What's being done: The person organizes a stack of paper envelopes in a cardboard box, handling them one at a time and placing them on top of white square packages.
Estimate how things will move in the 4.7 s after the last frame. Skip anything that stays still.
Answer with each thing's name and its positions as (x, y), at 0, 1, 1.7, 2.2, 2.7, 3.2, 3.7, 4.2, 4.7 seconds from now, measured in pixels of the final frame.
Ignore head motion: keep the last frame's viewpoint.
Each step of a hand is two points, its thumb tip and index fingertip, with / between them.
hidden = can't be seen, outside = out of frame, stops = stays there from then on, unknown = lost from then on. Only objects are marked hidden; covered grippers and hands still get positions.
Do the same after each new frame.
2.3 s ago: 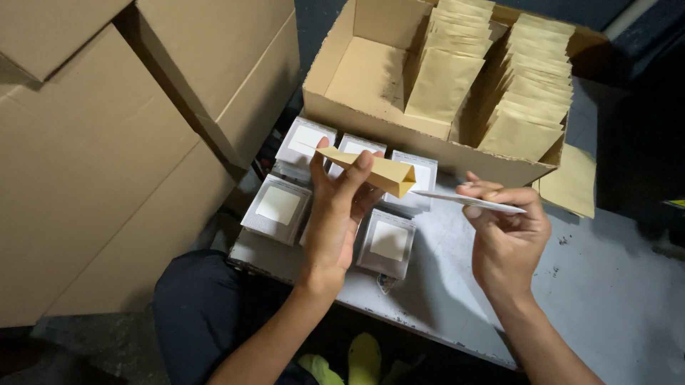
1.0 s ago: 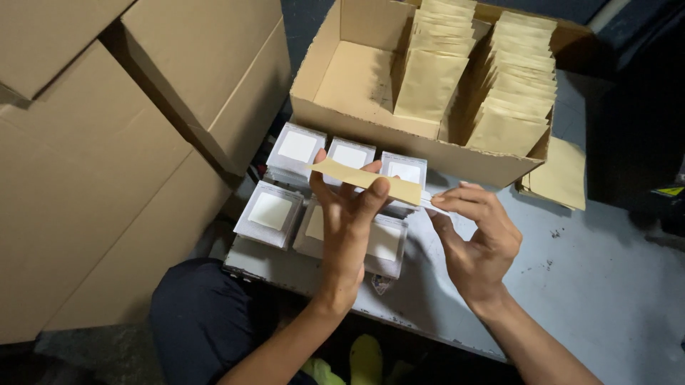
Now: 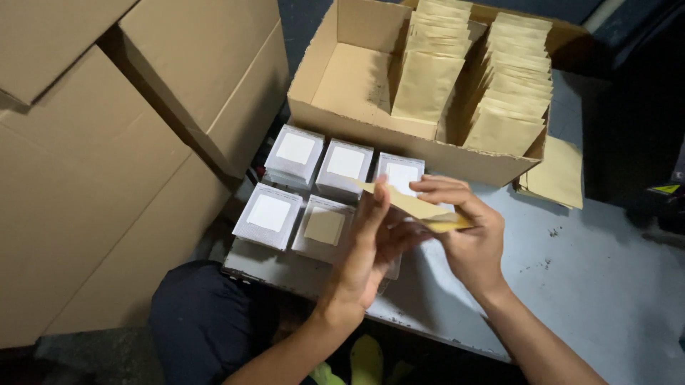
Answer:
tan paper envelope: (417, 207) (403, 172) (393, 163) (427, 181) (436, 196) (460, 66) (436, 85) stops
left hand: (377, 191)/(384, 182) (373, 181)/(377, 166) (358, 173)/(365, 159) (393, 182)/(400, 171) (429, 176)/(437, 173) (446, 37)/(454, 23) (410, 64)/(423, 51) (411, 115)/(416, 112) (415, 115)/(416, 111)
right hand: (408, 222)/(422, 201) (409, 221)/(407, 200) (403, 232)/(400, 198) (451, 190)/(440, 188) (460, 179)/(465, 189) (494, 53)/(506, 34) (470, 70)/(470, 56) (460, 68)/(466, 54) (463, 60)/(477, 44)

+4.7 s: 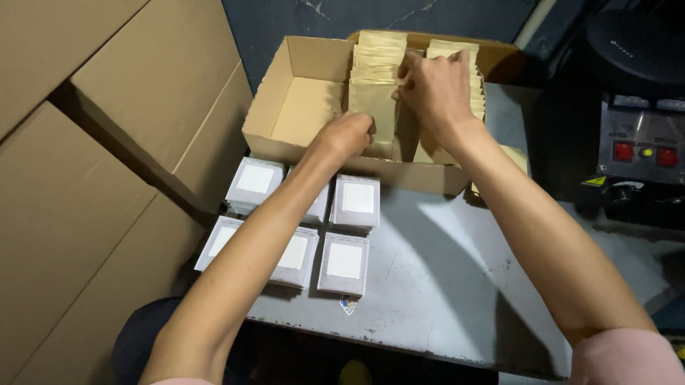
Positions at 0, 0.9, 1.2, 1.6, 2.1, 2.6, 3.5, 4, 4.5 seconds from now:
tan paper envelope: (514, 160) (514, 160) (514, 160) (485, 183) (488, 159) (348, 250) (348, 244) (368, 231) (371, 287)
left hand: (364, 140)/(365, 137) (336, 184)/(339, 166) (332, 212)/(336, 190) (334, 220)/(336, 195) (351, 239)/(352, 206) (334, 220)/(352, 221) (346, 230)/(344, 225) (370, 250)/(367, 239) (378, 266)/(369, 218)
right hand: (396, 90)/(404, 76) (508, 216)/(510, 191) (503, 217)/(502, 195) (505, 218)/(502, 208) (545, 171)/(553, 160) (413, 232)/(419, 226) (411, 228)/(428, 183) (399, 250)/(404, 222) (410, 257)/(407, 255)

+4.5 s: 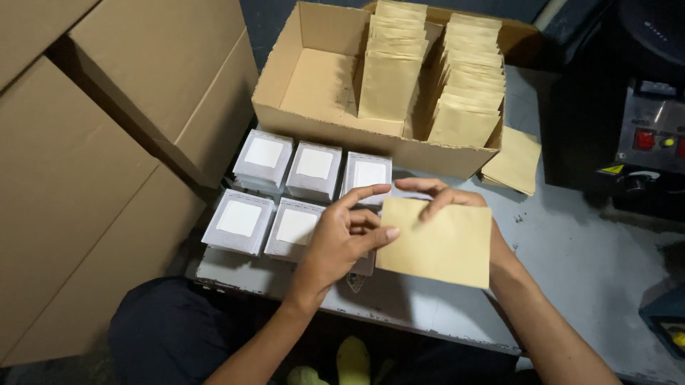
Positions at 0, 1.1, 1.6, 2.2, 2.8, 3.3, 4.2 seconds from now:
tan paper envelope: (435, 242) (395, 189) (395, 184) (396, 186) (404, 192) (408, 192) (405, 178)
left hand: (398, 237)/(387, 189) (363, 196)/(355, 185) (364, 190)/(358, 183) (365, 196)/(360, 183) (370, 204)/(366, 191) (370, 201)/(364, 179) (370, 208)/(317, 139)
right hand: (431, 229)/(426, 228) (439, 191)/(458, 178) (440, 188)/(441, 177) (434, 187)/(432, 176) (437, 197)/(425, 184) (454, 192)/(434, 194) (423, 232)/(430, 180)

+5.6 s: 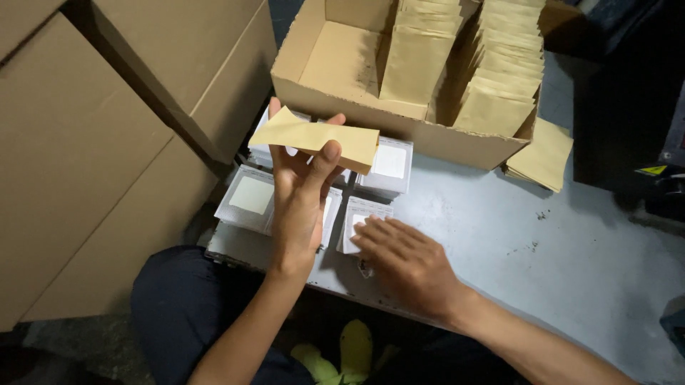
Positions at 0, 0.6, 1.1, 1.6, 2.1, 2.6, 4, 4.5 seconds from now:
tan paper envelope: (317, 140) (334, 156) (356, 171) (368, 175) (373, 180) (373, 180) (393, 189) (456, 196)
white square packet: (363, 225) (427, 186) (450, 193) (442, 195) (438, 197) hidden hidden hidden
left hand: (332, 144)/(275, 104) (347, 150)/(288, 141) (368, 161)/(316, 148) (390, 178)/(320, 151) (395, 182)/(324, 157) (392, 179)/(329, 157) (373, 178)/(359, 164) (433, 211)/(431, 203)
right hand: (364, 251)/(351, 236) (436, 195)/(435, 172) (437, 199)/(464, 198) (426, 198)/(445, 196) (433, 197)/(448, 185) (429, 203)/(444, 197) (416, 221)/(467, 174) (479, 178)/(481, 179)

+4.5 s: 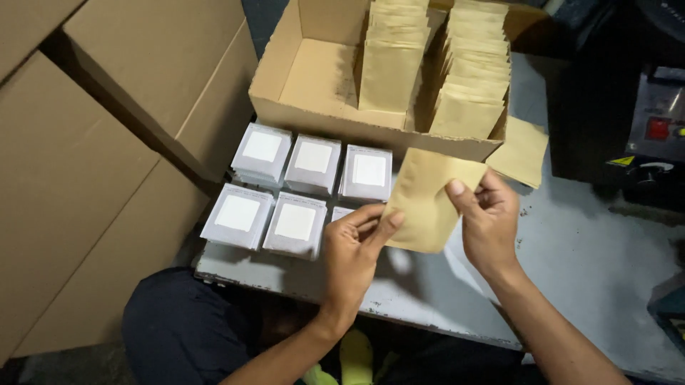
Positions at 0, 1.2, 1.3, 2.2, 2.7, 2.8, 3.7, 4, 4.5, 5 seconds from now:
tan paper envelope: (430, 200) (425, 34) (409, 28) (389, 61) (394, 58) (393, 63) stops
tan paper envelope: (521, 151) (521, 151) (521, 151) (521, 151) (521, 151) (521, 151) (521, 151) (523, 130) (553, 111) (401, 166)
left hand: (406, 217)/(405, 209) (384, 28)/(387, 9) (370, 11)/outside (360, 55)/(362, 43) (359, 48)/(359, 31) (363, 39)/(360, 18) (337, 138)/(337, 113) (340, 147)/(342, 119) (348, 154)/(352, 129) (377, 184)/(370, 150)
right hand: (452, 181)/(454, 181) (445, 50)/(471, 46) (436, 35)/(452, 32) (419, 41)/(418, 27) (419, 43)/outside (439, 11)/outside (518, 182)/(519, 156) (524, 164)/(518, 156) (575, 126)/(576, 108) (425, 166)/(436, 120)

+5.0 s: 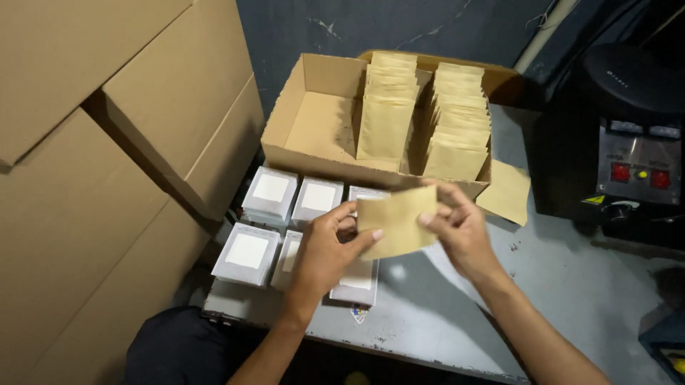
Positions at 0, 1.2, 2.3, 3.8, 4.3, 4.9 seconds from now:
tan paper envelope: (397, 222) (394, 228) (389, 215) (388, 213) (387, 213) (391, 223)
left hand: (377, 238)/(369, 207) (370, 232)/(365, 215) (370, 221)/(354, 201) (364, 214)/(360, 214) (363, 214)/(359, 213) (382, 236)/(370, 228)
right hand: (418, 219)/(425, 178) (415, 228)/(423, 206) (443, 204)/(422, 195) (412, 224)/(427, 207) (415, 224)/(426, 207) (406, 235)/(417, 226)

